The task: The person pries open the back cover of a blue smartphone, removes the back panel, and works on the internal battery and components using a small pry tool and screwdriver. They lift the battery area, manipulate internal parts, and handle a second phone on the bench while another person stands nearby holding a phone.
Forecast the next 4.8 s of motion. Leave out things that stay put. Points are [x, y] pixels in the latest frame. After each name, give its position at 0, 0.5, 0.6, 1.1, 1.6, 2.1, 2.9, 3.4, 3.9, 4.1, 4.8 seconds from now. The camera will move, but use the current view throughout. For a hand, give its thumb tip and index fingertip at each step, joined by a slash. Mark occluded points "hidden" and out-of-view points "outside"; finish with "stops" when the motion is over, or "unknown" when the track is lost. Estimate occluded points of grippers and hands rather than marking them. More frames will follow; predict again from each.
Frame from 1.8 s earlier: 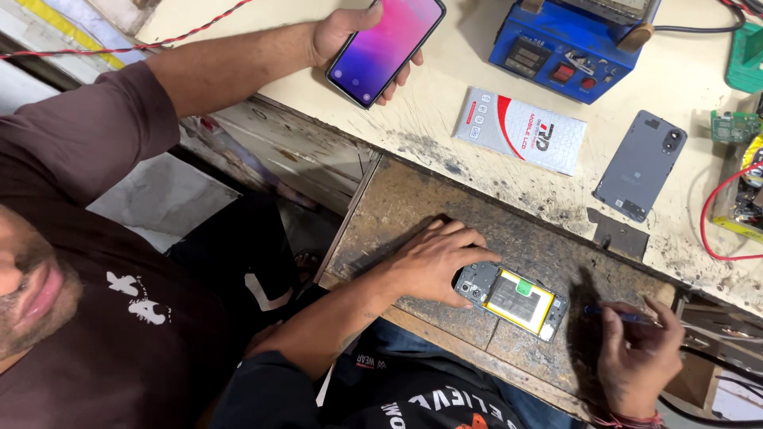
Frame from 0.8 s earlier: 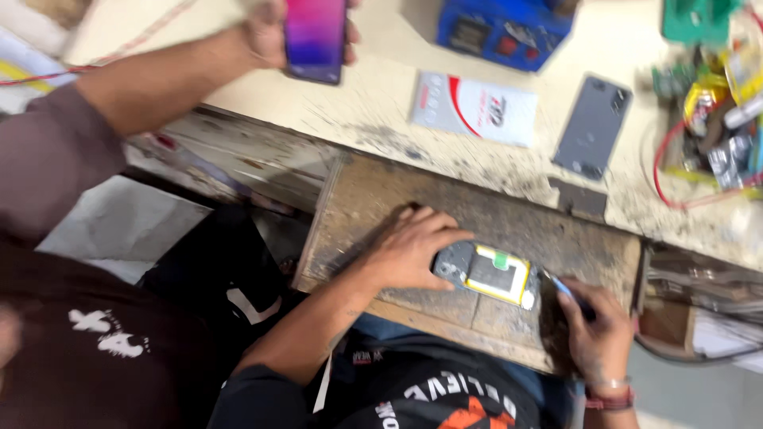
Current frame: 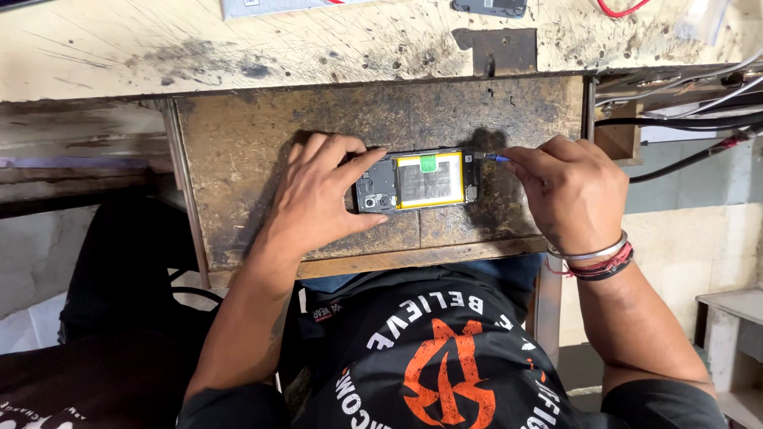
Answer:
small blue precision screwdriver: [501, 158] [506, 156] [502, 154] hidden hidden hidden hidden [490, 142] [497, 148] [499, 155] [503, 181]
right hand: [509, 166]/[510, 153] [517, 160]/[516, 153] [524, 162]/[511, 156] [506, 166]/[506, 166] [507, 153]/[512, 148] [501, 163]/[504, 155] [507, 159]/[509, 153] [518, 159]/[513, 154] [526, 169]/[506, 156] [539, 156]/[512, 144] [522, 189]/[515, 181]

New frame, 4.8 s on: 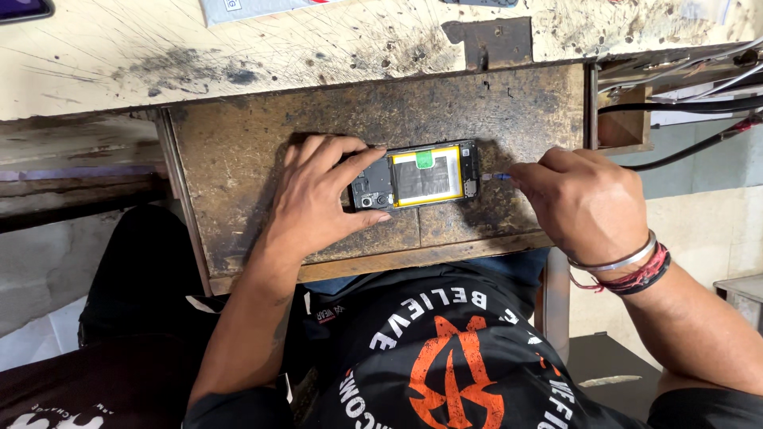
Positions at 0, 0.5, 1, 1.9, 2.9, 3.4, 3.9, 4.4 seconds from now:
small blue precision screwdriver: [502, 176] [489, 179] [489, 178] [489, 176] [486, 179] [488, 178] [490, 175] [507, 171]
right hand: [521, 184]/[514, 177] [522, 195]/[523, 190] [516, 197]/[502, 186] [517, 192]/[510, 183] [520, 197]/[498, 183] [525, 197]/[499, 182] [524, 195]/[508, 183] [536, 187]/[507, 171]

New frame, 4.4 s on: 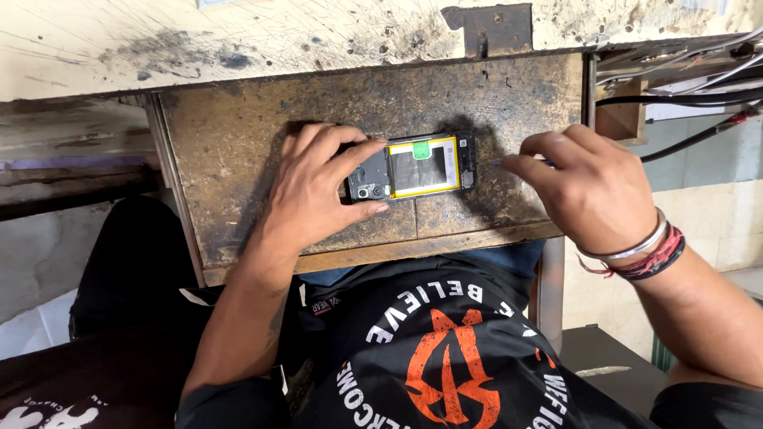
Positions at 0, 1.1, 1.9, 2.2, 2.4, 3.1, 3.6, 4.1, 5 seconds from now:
small blue precision screwdriver: [505, 161] [495, 160] [485, 158] [481, 157] [478, 156] [480, 154] [480, 157] [508, 148] [432, 170]
left hand: [380, 213]/[379, 144] [379, 170]/[379, 160] [372, 174]/[372, 163] [372, 174]/[373, 165] [372, 174]/[373, 165] [373, 174]/[373, 165] [373, 175]/[374, 166] [378, 169]/[376, 157] [376, 165]/[376, 154]
right hand: [535, 178]/[506, 161] [502, 165]/[500, 154] [493, 177]/[503, 171] [498, 169]/[504, 164] [492, 170]/[498, 162] [503, 164]/[505, 155] [509, 167]/[504, 156] [525, 169]/[495, 156] [447, 176]/[444, 162]

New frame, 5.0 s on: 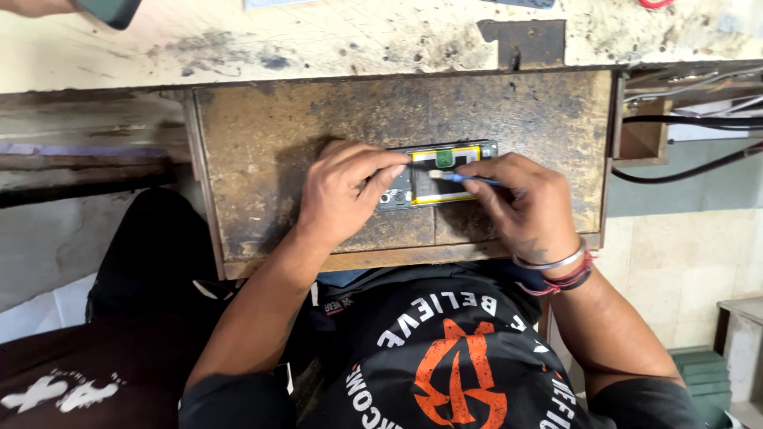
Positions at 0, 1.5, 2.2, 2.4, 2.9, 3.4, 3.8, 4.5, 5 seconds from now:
small blue precision screwdriver: [455, 178] [526, 152] [514, 153] [514, 154] [509, 158] [511, 157] [514, 156] [519, 156] [531, 159]
right hand: [470, 185]/[467, 171] [538, 156]/[541, 146] [528, 157]/[525, 147] [529, 157]/[525, 148] [527, 161]/[524, 150] [528, 159]/[524, 150] [532, 157]/[526, 151] [536, 159]/[533, 150] [536, 169]/[542, 156]

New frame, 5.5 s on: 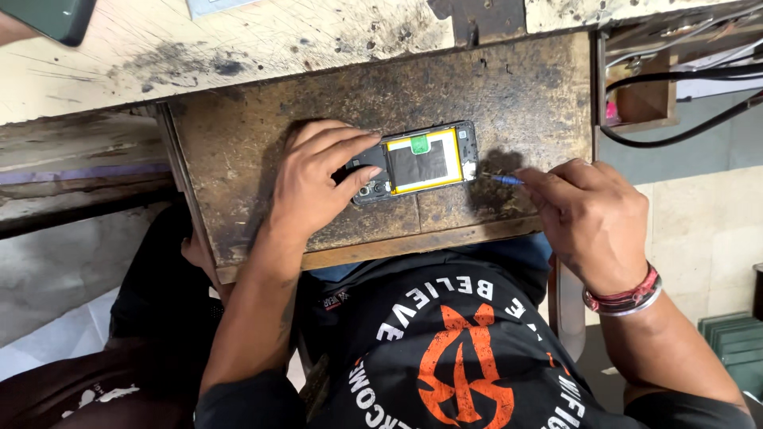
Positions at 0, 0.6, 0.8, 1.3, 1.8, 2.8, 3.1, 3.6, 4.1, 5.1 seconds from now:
small blue precision screwdriver: [508, 180] [488, 183] [475, 182] [474, 183] [488, 180] [514, 178] [510, 178] [448, 181] [497, 174] hidden
left hand: [375, 174]/[372, 140] [377, 173]/[374, 140] [377, 174]/[374, 142] [378, 173]/[374, 140] [379, 172]/[374, 140] [378, 172]/[375, 142] [382, 175]/[379, 152] [408, 193]/[406, 174] [372, 163]/[384, 155] [376, 161]/[376, 152]
right hand: [528, 189]/[523, 172] [516, 215]/[504, 193] [500, 205]/[512, 199] [520, 206]/[511, 197] [532, 201]/[508, 189] [532, 195]/[515, 183] [541, 201]/[507, 184] [464, 188]/[462, 175] [514, 180]/[508, 168] [499, 188]/[491, 176]

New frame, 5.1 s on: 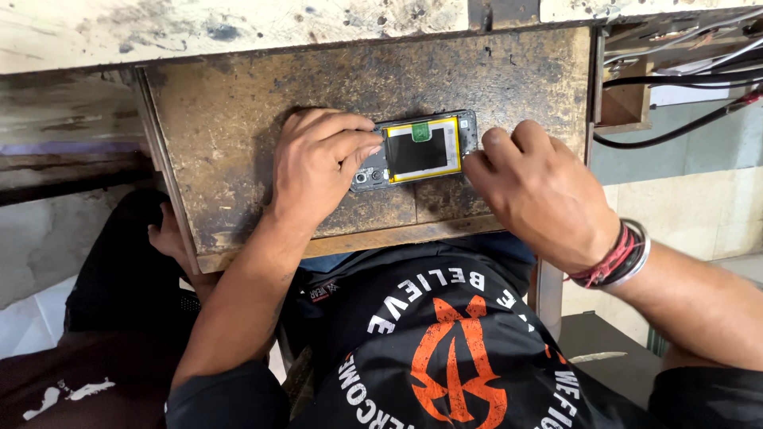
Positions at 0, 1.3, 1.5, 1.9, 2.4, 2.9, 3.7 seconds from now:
small blue precision screwdriver: hidden [490, 154] [489, 159] [487, 156] [485, 153] [483, 150] [510, 135]
left hand: [375, 147]/[376, 137] [375, 147]/[375, 138] [375, 147]/[374, 138] [373, 147]/[373, 137] [379, 149]/[379, 141] [406, 157]/[410, 146] [467, 73]/[469, 67]
right hand: [502, 179]/[495, 166] [505, 170]/[495, 151] [512, 172]/[493, 155] [509, 173]/[501, 164] [513, 175]/[498, 164] [505, 159]/[491, 142] [517, 139]/[519, 125]

